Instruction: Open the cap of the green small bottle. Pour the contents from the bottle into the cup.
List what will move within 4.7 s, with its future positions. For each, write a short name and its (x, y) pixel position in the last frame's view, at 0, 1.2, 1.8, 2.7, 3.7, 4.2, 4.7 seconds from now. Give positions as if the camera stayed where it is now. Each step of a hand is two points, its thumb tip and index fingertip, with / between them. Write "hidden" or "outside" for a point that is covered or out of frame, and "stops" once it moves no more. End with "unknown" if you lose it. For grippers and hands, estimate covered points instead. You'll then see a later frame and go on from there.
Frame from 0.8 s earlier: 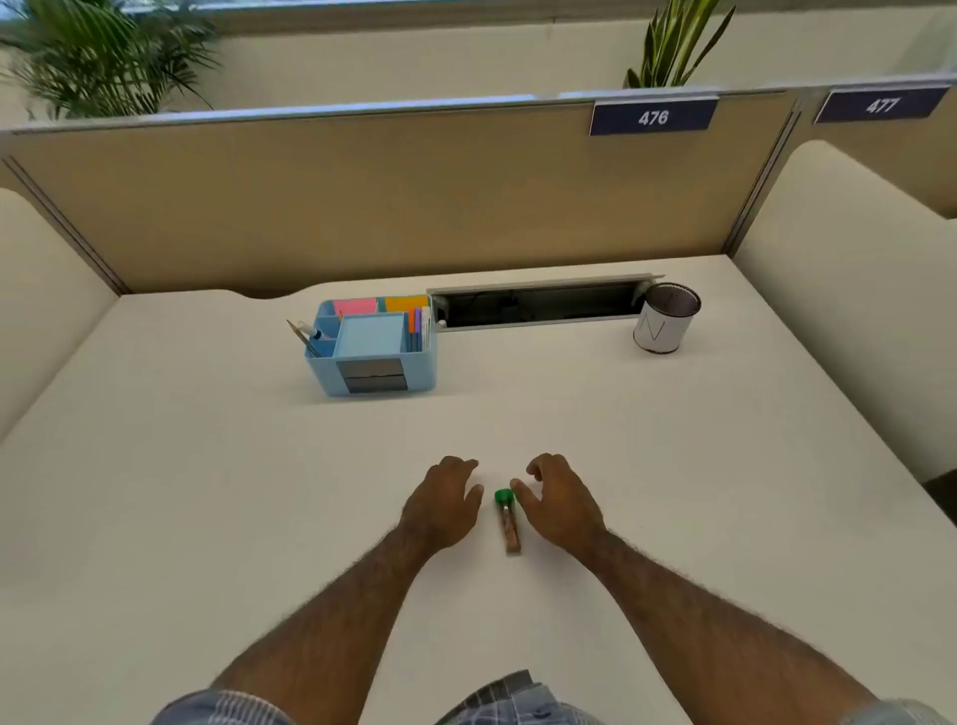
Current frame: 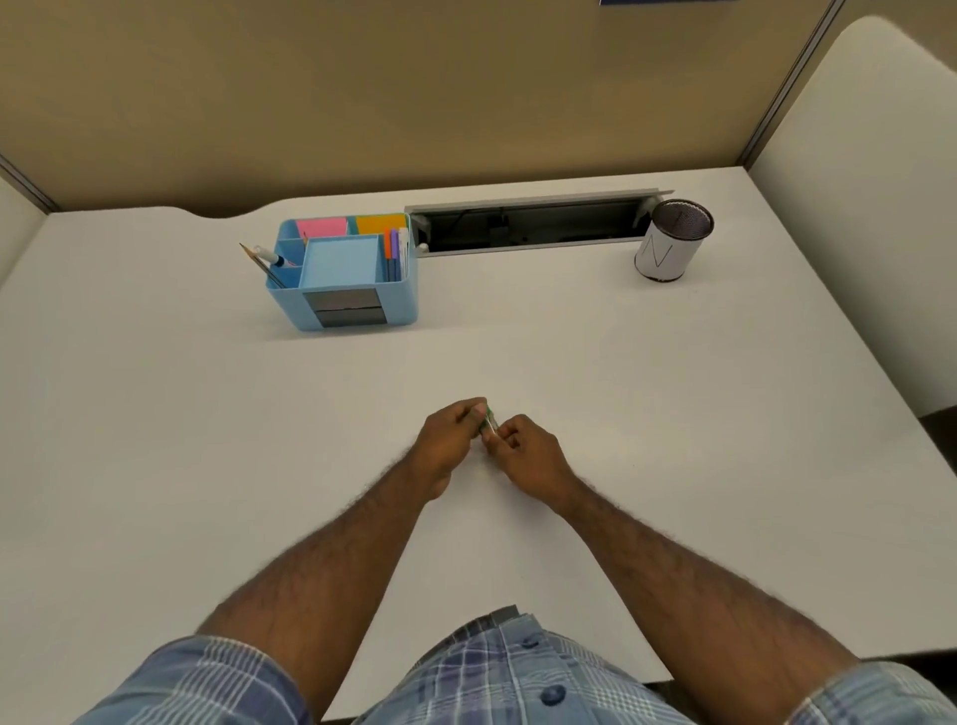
small clear bottle: (493, 426) (484, 417) (489, 406) (689, 208) (689, 224) (695, 220) (700, 188)
green bottle cap: hidden (477, 401) (464, 383) (459, 359) stops
left hand: (481, 408)/(489, 402) (474, 386)/(475, 388) (463, 362)/(472, 380) (460, 342)/(463, 357) stops
right hand: (485, 433)/(497, 443) (483, 426)/(485, 429) (488, 418)/(489, 405) (684, 221)/(706, 193) (699, 216)/(709, 205) (701, 217)/(722, 205) (703, 183)/(713, 195)

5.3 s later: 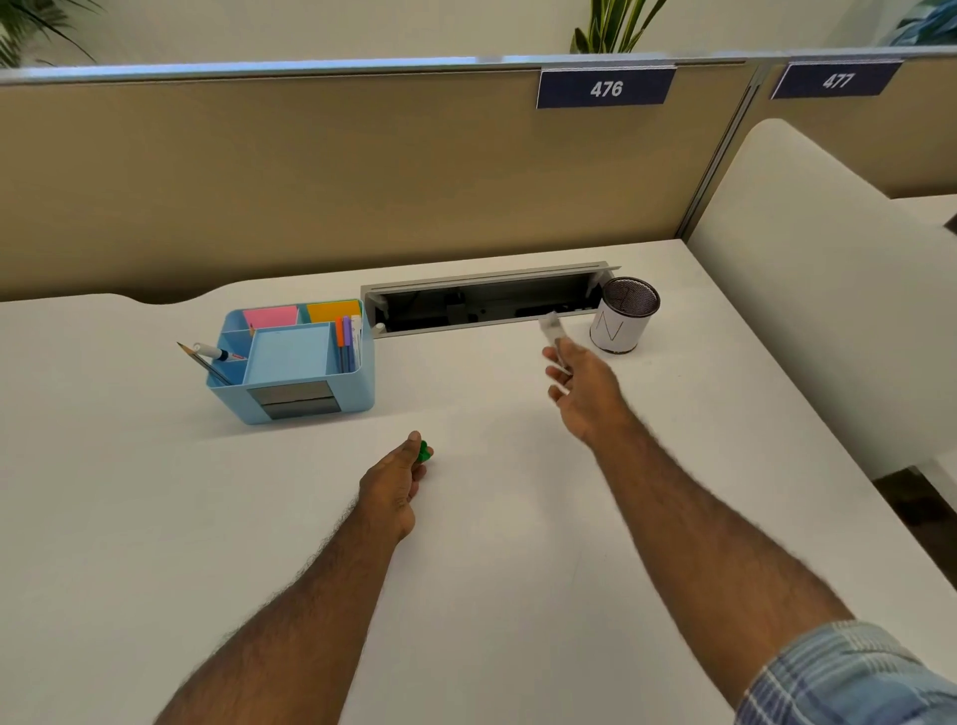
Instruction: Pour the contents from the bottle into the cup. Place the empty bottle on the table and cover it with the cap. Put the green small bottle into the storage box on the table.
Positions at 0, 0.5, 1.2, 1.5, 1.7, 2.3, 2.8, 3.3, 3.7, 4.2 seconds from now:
small clear bottle: (556, 338) (464, 462) (446, 469) (444, 472) (438, 464) (434, 484) (402, 412) (309, 338) (281, 351) (284, 354)
green bottle cap: (425, 451) (423, 451) (428, 459) (425, 466) (426, 459) (418, 460) (404, 384) (335, 334) (309, 346) (311, 349)
left hand: (419, 434)/(420, 445) (417, 438)/(417, 445) (425, 445)/(424, 445) (422, 456)/(422, 451) (421, 448)/(423, 443) (428, 456)/(427, 449) (326, 396)/(282, 366) (305, 404)/(258, 367) stops
right hand: (557, 344)/(548, 346) (469, 471)/(471, 467) (437, 470)/(447, 464) (433, 475)/(444, 468) (434, 466)/(443, 465) (423, 488)/(427, 486) (392, 407)/(404, 375) (322, 351)/(329, 329) (296, 350)/(304, 335) (313, 365)/(329, 323)

